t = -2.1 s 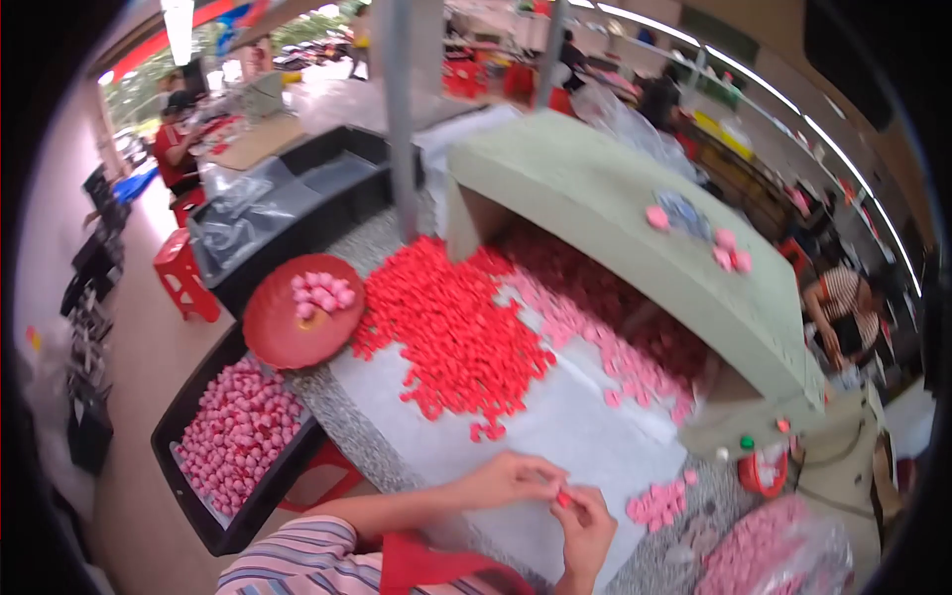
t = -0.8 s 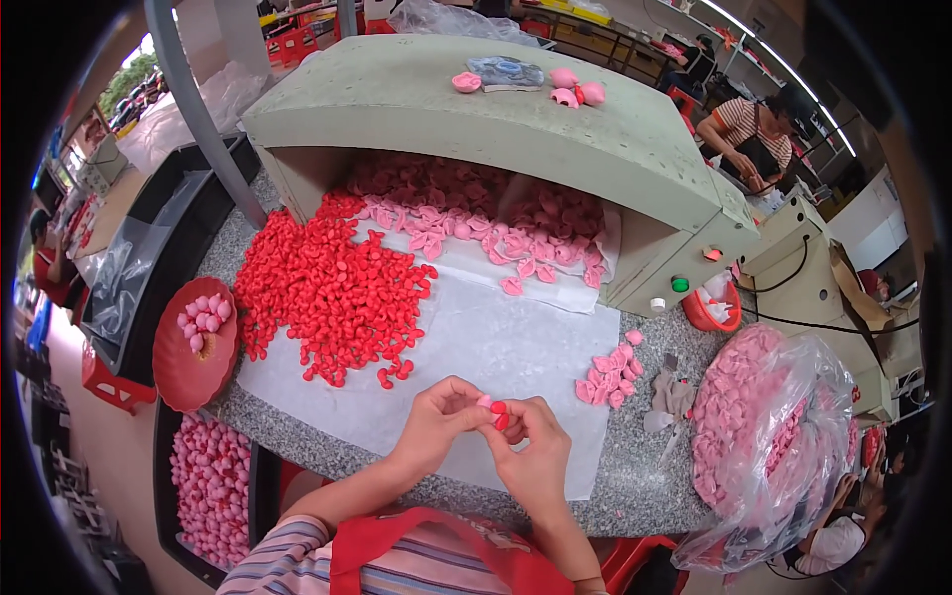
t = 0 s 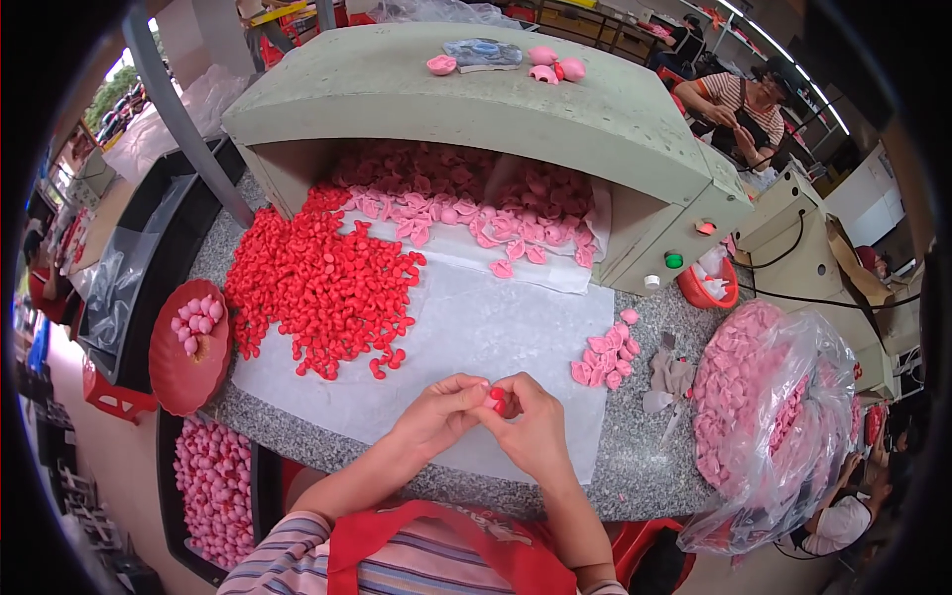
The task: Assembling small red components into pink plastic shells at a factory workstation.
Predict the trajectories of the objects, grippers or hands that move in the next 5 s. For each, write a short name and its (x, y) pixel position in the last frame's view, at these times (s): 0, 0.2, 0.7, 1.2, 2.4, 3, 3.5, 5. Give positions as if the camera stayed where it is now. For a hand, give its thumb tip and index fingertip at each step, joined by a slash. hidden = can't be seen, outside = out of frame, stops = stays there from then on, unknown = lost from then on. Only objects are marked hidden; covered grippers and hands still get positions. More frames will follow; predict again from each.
small red component: (498, 397) (498, 396) (491, 415) (489, 415) (490, 400) stops
pink plastic shell: hidden hidden hidden hidden hidden hidden (453, 339) (470, 390)
small red component: hidden hidden hidden hidden hidden (552, 373) (502, 383) (482, 390)
left hand: (478, 385)/(484, 385) (475, 388)/(482, 387) (476, 408)/(476, 402) (470, 408)/(475, 397) (511, 271)/(509, 260) (448, 308)/(454, 298) (451, 354)/(451, 330) (463, 393)/(472, 380)
right hand: (474, 406)/(497, 397) (479, 409)/(502, 397) (470, 414)/(496, 415) (469, 416)/(491, 410) (408, 370)/(409, 344) (565, 371)/(556, 358) (503, 393)/(501, 374) (465, 403)/(482, 387)

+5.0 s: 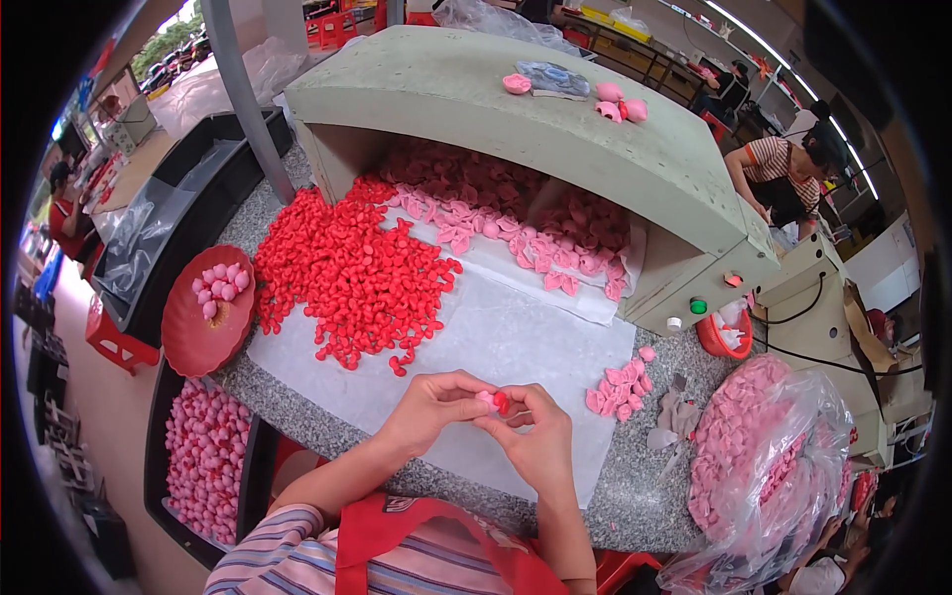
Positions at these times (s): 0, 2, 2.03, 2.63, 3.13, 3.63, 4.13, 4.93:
pink plastic shell: (486, 400) (521, 357) stops
small red component: (501, 402) (520, 366) stops
pink plastic shell: hidden (388, 306) (387, 318) (454, 381) (474, 405) (484, 409) stops
small red component: hidden (401, 365) (402, 366) (504, 387) (491, 408) (502, 417) (496, 413) (491, 413)
left hand: (482, 402)/(492, 391) (394, 281)/(401, 282) (388, 294)/(395, 295) (449, 390)/(464, 364) (476, 417)/(479, 388) (485, 422)/(490, 398) (477, 418)/(486, 402) (472, 411)/(481, 400)
right hand: (483, 412)/(502, 399) (418, 375)/(415, 354) (413, 372)/(410, 353) (494, 396)/(500, 367) (496, 423)/(499, 398) (490, 425)/(501, 400) (475, 425)/(495, 407) (476, 424)/(500, 410)

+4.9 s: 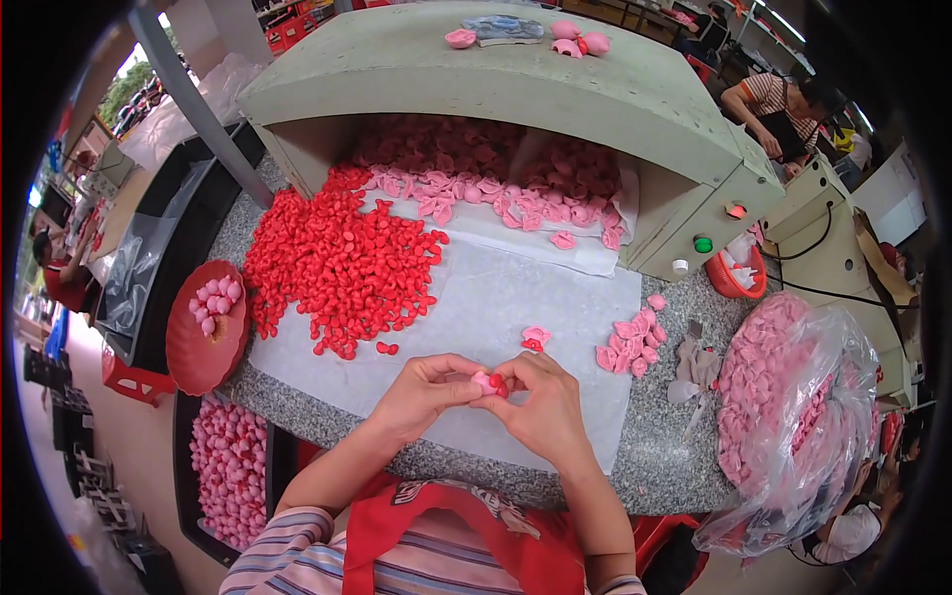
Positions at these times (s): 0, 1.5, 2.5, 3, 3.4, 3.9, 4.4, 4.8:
pink plastic shell: (483, 382) (539, 344) stops
small red component: (497, 384) (538, 354) stops
pink plastic shell: hidden (367, 274) (436, 352) (438, 356) (453, 363) (482, 366) (487, 370) (476, 382)
small red component: hidden hidden (459, 358) (460, 360) (480, 361) (497, 368) (500, 374) (489, 385)
left hand: (474, 385)/(482, 372) (360, 263)/(378, 256) (451, 368)/(456, 340) (456, 369)/(461, 344) (483, 363)/(486, 338) (508, 366)/(509, 348) (483, 376)/(489, 363) (476, 389)/(476, 375)
right hand: (480, 398)/(503, 381) (449, 324)/(439, 300) (477, 373)/(472, 340) (489, 367)/(475, 343) (493, 368)/(499, 327) (510, 382)/(517, 342) (488, 390)/(509, 368) (480, 391)/(491, 380)

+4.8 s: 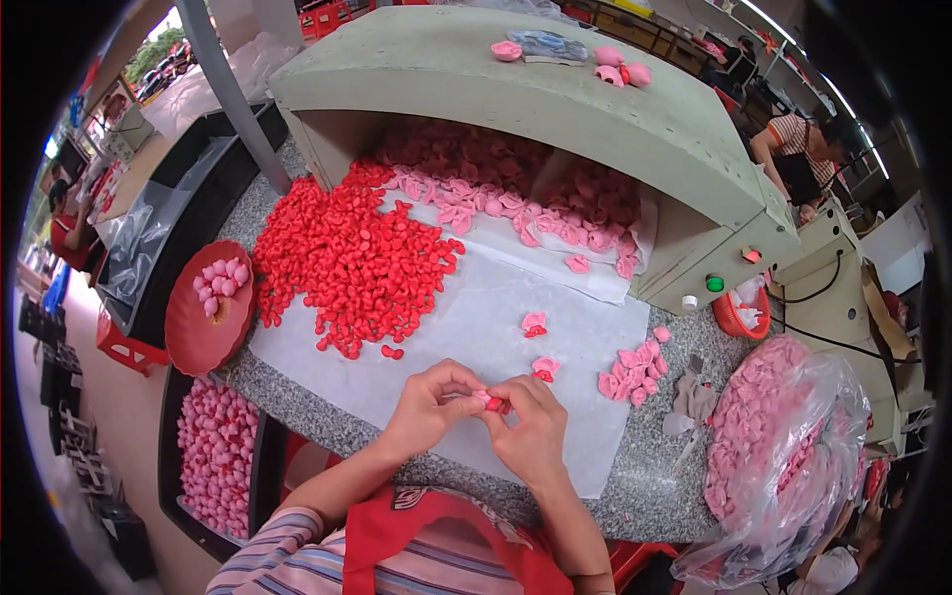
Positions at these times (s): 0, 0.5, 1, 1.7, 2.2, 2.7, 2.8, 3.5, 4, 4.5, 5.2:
pink plastic shell: (482, 399) (475, 396) (506, 332) stops
small red component: (494, 403) (484, 401) (492, 376) (502, 344) stops
pink plastic shell: hidden hidden hidden (374, 338) (418, 347) (465, 370) (465, 373) (472, 386) (468, 397) (477, 389) (536, 355)
small red component: hidden hidden hidden hidden (466, 333) (489, 372) (483, 376) (480, 390) (482, 401) (486, 388) (581, 319)
left hand: (478, 403)/(480, 389) (475, 401)/(478, 385) (555, 249)/(550, 236) (385, 335)/(388, 316) (420, 343)/(429, 322) (461, 370)/(472, 342) (460, 372)/(472, 346) (462, 377)/(477, 377) (464, 399)/(469, 391) (467, 380)/(475, 377) (568, 237)/(572, 217)
right hand: (481, 406)/(494, 396) (482, 402)/(490, 393) (501, 369)/(503, 342) (445, 295)/(445, 276) (478, 335)/(471, 317) (482, 389)/(496, 354) (481, 394)/(494, 358) (472, 409)/(483, 387) (458, 411)/(485, 399) (469, 401)/(492, 389) (568, 328)/(581, 318)

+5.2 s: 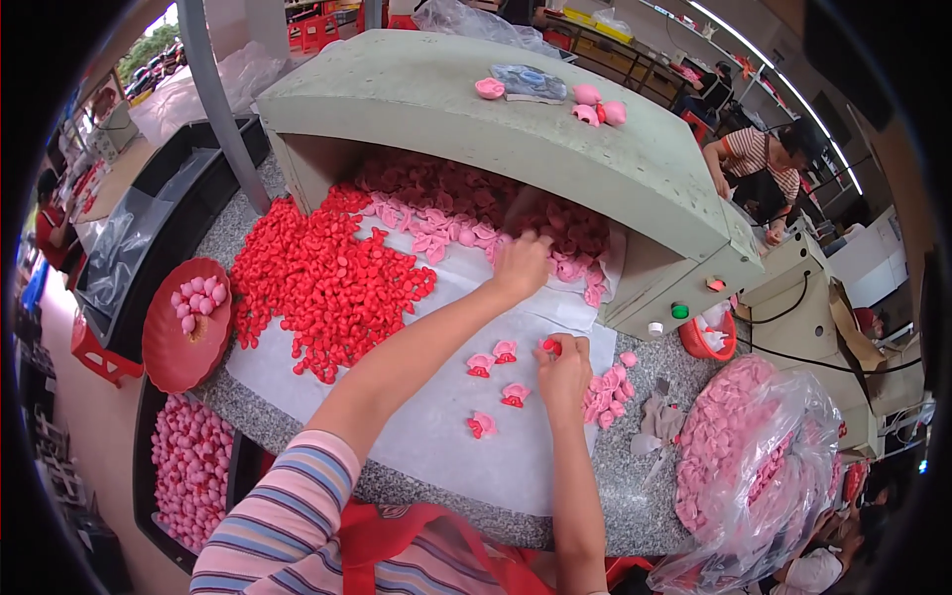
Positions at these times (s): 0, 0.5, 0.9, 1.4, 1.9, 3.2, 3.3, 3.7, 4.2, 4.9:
pink plastic shell: (510, 381) (542, 361) stops
small red component: (552, 347) (540, 371) stops
pink plastic shell: hidden (391, 293) (382, 363) (444, 381) (448, 390) (445, 375) (446, 377) (448, 379) stops
small red component: hidden hidden (426, 364) (455, 393) (462, 393) (440, 384) (441, 386) (446, 389) stops
pink plastic shell: hidden hidden hidden hidden hidden hidden hidden (366, 287) (411, 377) (445, 391)
small red component: hidden hidden hidden hidden hidden hidden hidden hidden (461, 358) (477, 399)
left hand: (541, 267)/(546, 248) (387, 278)/(395, 269) (370, 365)/(382, 337) (440, 387)/(449, 370) (444, 397)/(446, 385) (511, 278)/(503, 253) (510, 277)/(502, 251) (361, 294)/(370, 273) (405, 396)/(409, 357) (448, 406)/(450, 370)
right hand: (539, 355)/(552, 345) (404, 398)/(404, 378) (428, 375)/(431, 359) (457, 411)/(458, 378) (445, 402)/(462, 391) (456, 390)/(450, 365) (457, 393)/(451, 368) (423, 368)/(420, 344) (456, 372)/(455, 345) (475, 407)/(478, 387)

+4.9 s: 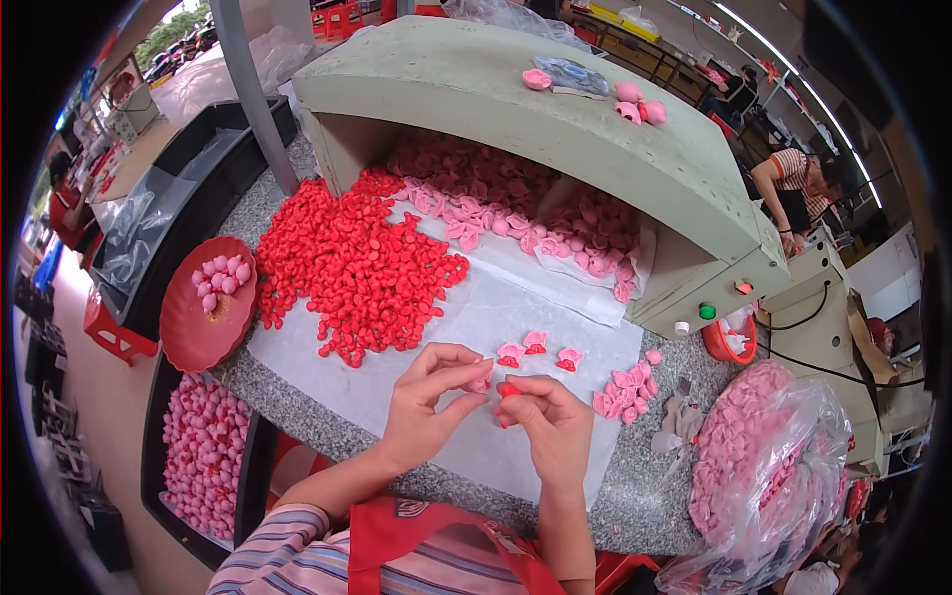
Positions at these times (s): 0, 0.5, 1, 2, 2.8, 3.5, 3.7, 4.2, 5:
pink plastic shell: (478, 381) (478, 389) (482, 392) (488, 383) (471, 332) (490, 375) (493, 380) (490, 394) (504, 380)
small red component: (509, 390) (493, 393) (495, 399) (496, 389) (512, 284) (505, 370) (506, 387) (496, 408) (517, 389)
left hand: (479, 396)/(484, 360) (476, 404)/(489, 368) (476, 398)/(487, 380) (484, 384)/(489, 377) (457, 333)/(465, 322) (482, 380)/(490, 362) (484, 386)/(493, 368) (478, 412)/(490, 391) (502, 383)/(510, 370)
right hand: (506, 398)/(511, 378) (483, 404)/(495, 382) (476, 404)/(500, 391) (477, 390)/(500, 385) (516, 296)/(522, 282) (508, 383)/(513, 355) (492, 404)/(508, 374) (482, 413)/(506, 397) (511, 389)/(526, 386)

